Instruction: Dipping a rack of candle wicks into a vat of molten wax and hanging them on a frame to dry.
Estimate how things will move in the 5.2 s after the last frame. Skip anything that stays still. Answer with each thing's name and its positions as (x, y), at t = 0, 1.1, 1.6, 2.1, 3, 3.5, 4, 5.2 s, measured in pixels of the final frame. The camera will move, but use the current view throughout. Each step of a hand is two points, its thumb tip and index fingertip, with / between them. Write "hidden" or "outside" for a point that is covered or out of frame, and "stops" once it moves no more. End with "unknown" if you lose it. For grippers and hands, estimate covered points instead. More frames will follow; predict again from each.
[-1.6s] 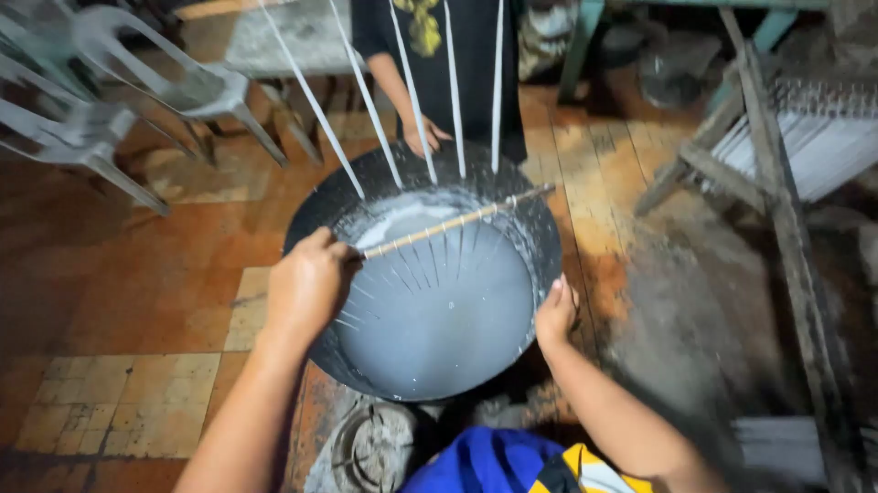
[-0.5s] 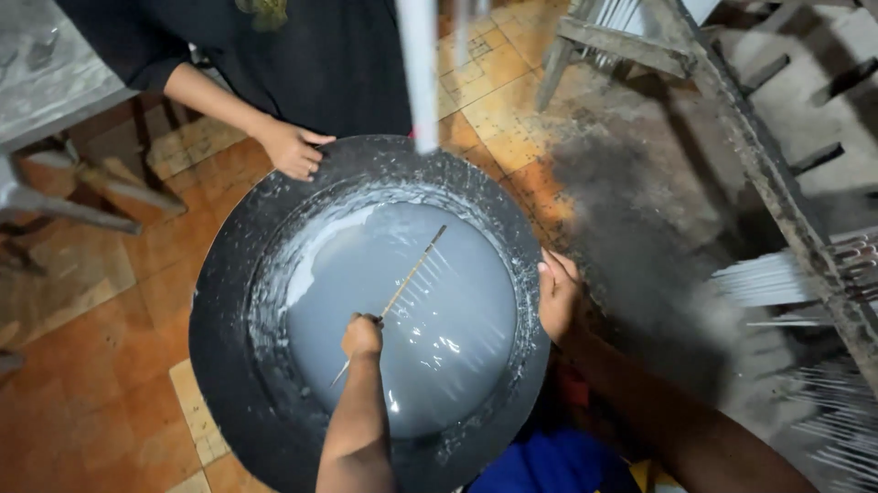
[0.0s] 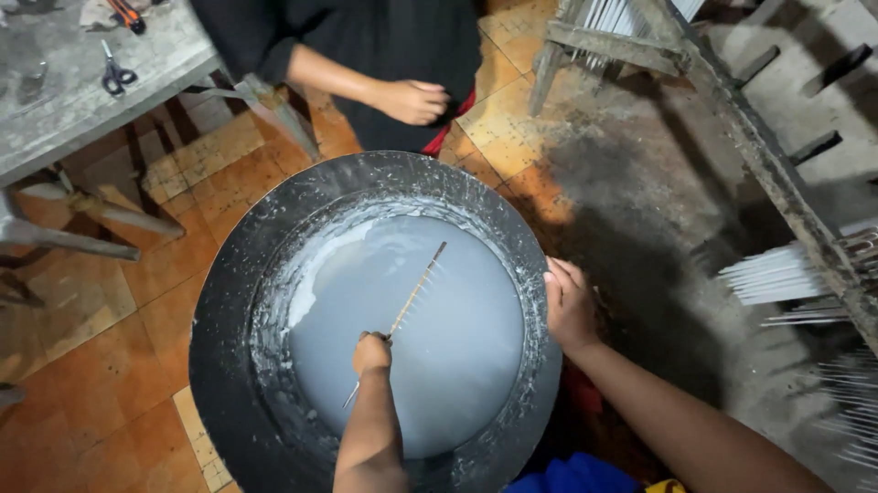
wooden rod with candle wicks: (398, 326) (342, 335) (341, 349) (355, 373) outside outside outside outside
left hand: (390, 339)/(384, 338) (284, 386)/(285, 366) (281, 400)/(284, 391) (279, 418)/(247, 405) outside outside outside outside

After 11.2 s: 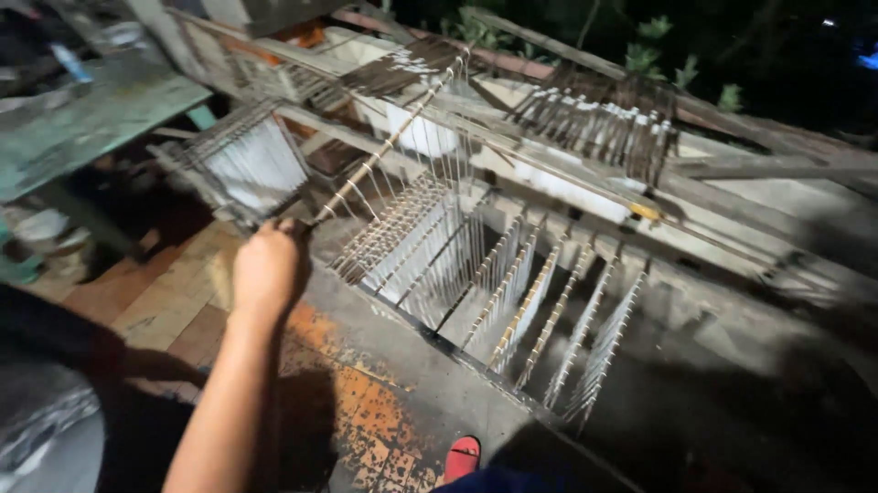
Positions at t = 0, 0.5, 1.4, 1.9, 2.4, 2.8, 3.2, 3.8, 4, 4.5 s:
wooden rod with candle wicks: (384, 157) (250, 289) outside outside outside outside outside outside outside outside
left hand: (288, 236)/(289, 238) (137, 406)/(120, 401) outside outside outside outside outside outside outside outside

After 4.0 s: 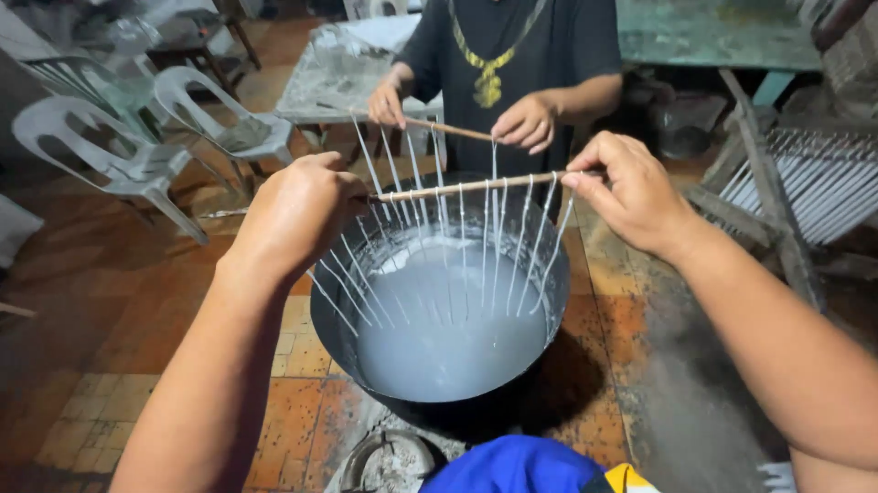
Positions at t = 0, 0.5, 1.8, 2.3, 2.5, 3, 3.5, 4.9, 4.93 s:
wooden rod with candle wicks: (425, 208) (441, 263) (437, 312) (436, 318) (436, 318) (437, 301) (424, 260) (430, 261) (431, 267)
left hand: (362, 212)/(357, 209) (392, 268)/(386, 268) (429, 316)/(426, 314) (430, 319)/(427, 317) (429, 320)/(426, 317) (429, 304)/(426, 302) (405, 264)/(402, 264) (388, 276)/(384, 275) (392, 284)/(388, 281)
right hand: (565, 177)/(573, 169) (597, 243)/(627, 219) (556, 301)/(582, 315) (555, 306)/(579, 317) (553, 303)/(578, 316) (555, 307)/(580, 308) (570, 311)/(581, 301) stops

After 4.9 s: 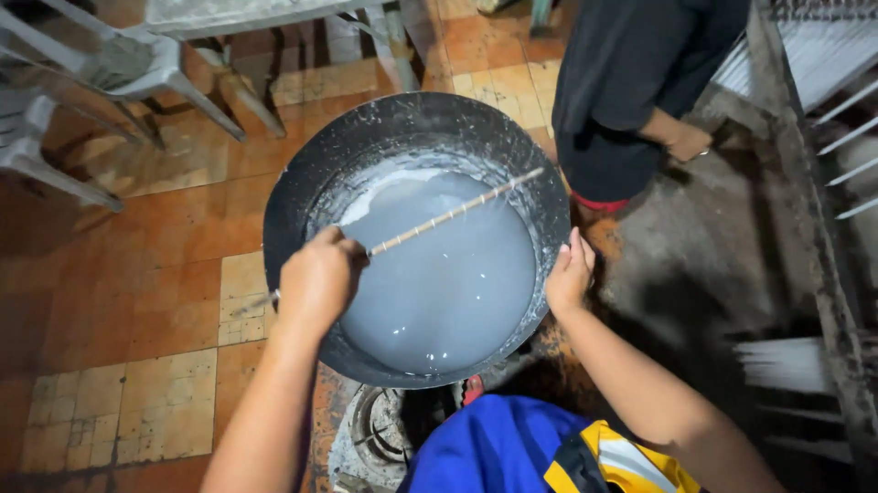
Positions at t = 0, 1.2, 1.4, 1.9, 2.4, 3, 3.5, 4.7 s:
wooden rod with candle wicks: (409, 234) (413, 247) (412, 252) (401, 228) (348, 168) (309, 155) (339, 196) (414, 255)
left hand: (366, 264)/(361, 261) (405, 253)/(401, 253) (405, 258)/(402, 257) (389, 238)/(386, 238) (305, 141)/(294, 148) (257, 154)/(258, 152) (301, 193)/(298, 197) (407, 263)/(402, 262)
right hand: (567, 247)/(577, 227) (574, 257)/(583, 236) (574, 257)/(582, 235) (561, 252)/(572, 231) (557, 246)/(567, 228) (557, 246)/(567, 228) (563, 250)/(574, 231) (571, 268)/(582, 246)

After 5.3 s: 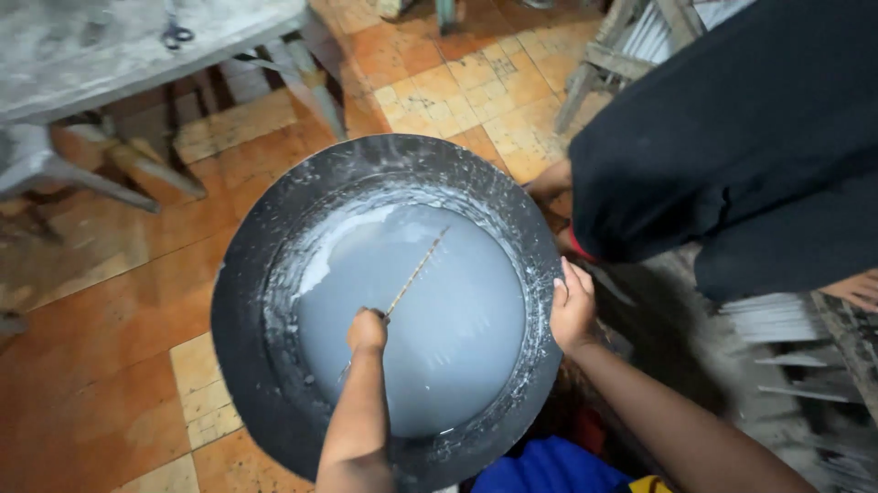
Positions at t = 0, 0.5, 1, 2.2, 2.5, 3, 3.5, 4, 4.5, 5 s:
wooden rod with candle wicks: (392, 307) (376, 300) (391, 324) (395, 350) (396, 336) (407, 339) (409, 335) (416, 321) (422, 340) (413, 331)
left hand: (388, 318)/(382, 317) (360, 313)/(361, 313) (364, 339)/(357, 335) (276, 405)/(280, 400) (308, 393)/(297, 386) (275, 410)/(265, 397) (282, 415)/(272, 402) (371, 360)/(358, 353) (392, 365)/(384, 364) (398, 342)/(401, 339)
right hand: (559, 279)/(563, 255) (521, 264)/(540, 225) (472, 242)/(462, 231) (480, 250)/(475, 234) (487, 249)/(480, 234) (497, 245)/(490, 231) (505, 240)/(497, 226) (487, 253)/(485, 240) (532, 308)/(528, 264) (661, 411)/(669, 400)

